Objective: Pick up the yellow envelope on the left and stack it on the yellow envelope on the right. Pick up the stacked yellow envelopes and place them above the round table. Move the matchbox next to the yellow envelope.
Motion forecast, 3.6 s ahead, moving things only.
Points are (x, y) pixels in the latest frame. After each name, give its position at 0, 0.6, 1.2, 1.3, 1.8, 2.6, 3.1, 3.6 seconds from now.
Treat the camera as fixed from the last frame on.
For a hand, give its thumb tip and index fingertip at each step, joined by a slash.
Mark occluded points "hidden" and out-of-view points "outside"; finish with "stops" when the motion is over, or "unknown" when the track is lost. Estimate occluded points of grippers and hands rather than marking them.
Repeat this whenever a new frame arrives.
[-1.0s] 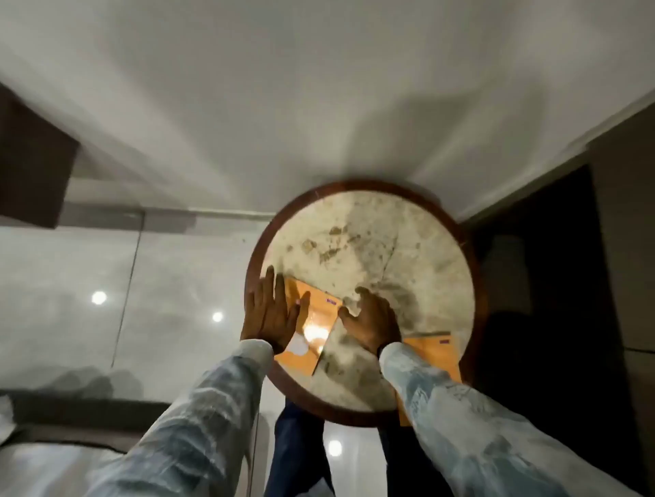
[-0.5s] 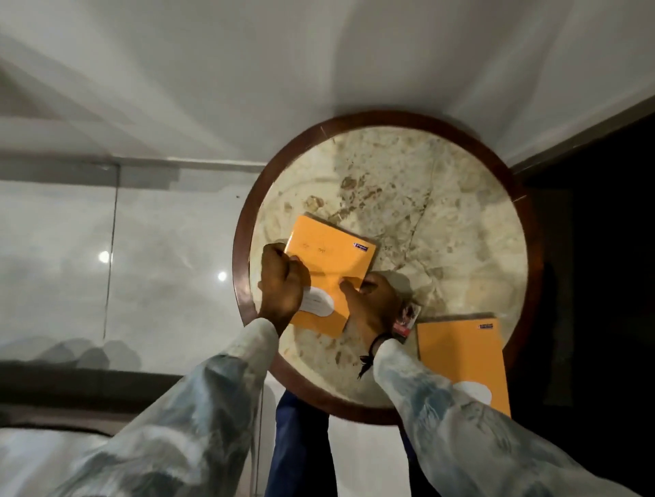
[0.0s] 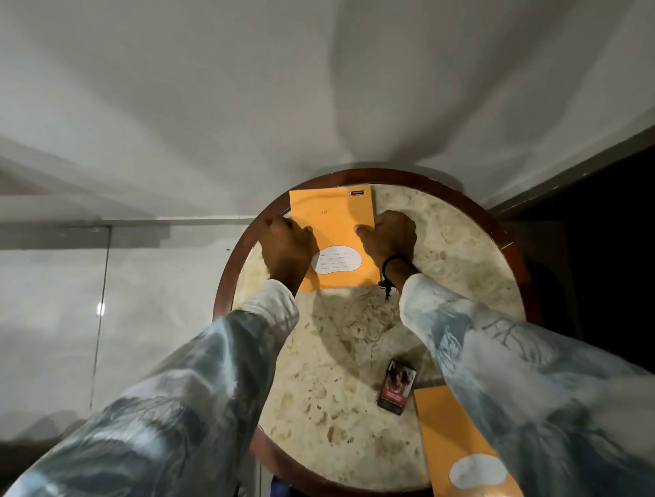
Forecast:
yellow envelope with white label: (334, 237) (338, 238) (338, 238) (338, 238) (338, 228) (337, 213) hidden hidden
yellow envelope with white label: (466, 443) (475, 445) (456, 329) (417, 290) (337, 239) (339, 219) (335, 232) (334, 230)
small red and black matchbox: (396, 386) (396, 386) (396, 386) (396, 386) (396, 386) (396, 386) (396, 386) (404, 375)
left hand: (308, 228)/(298, 237) (435, 462)/(423, 451) (413, 334)/(403, 331) (376, 296)/(362, 293) (319, 240)/(291, 230) (307, 227)/(297, 214) (308, 230)/(291, 227) (357, 239)/(330, 210)
right hand: (360, 231)/(373, 245) (481, 435)/(511, 413) (474, 333)/(496, 325) (438, 293)/(455, 286) (357, 240)/(371, 237) (361, 222)/(378, 207) (357, 228)/(375, 229) (387, 378)/(413, 357)

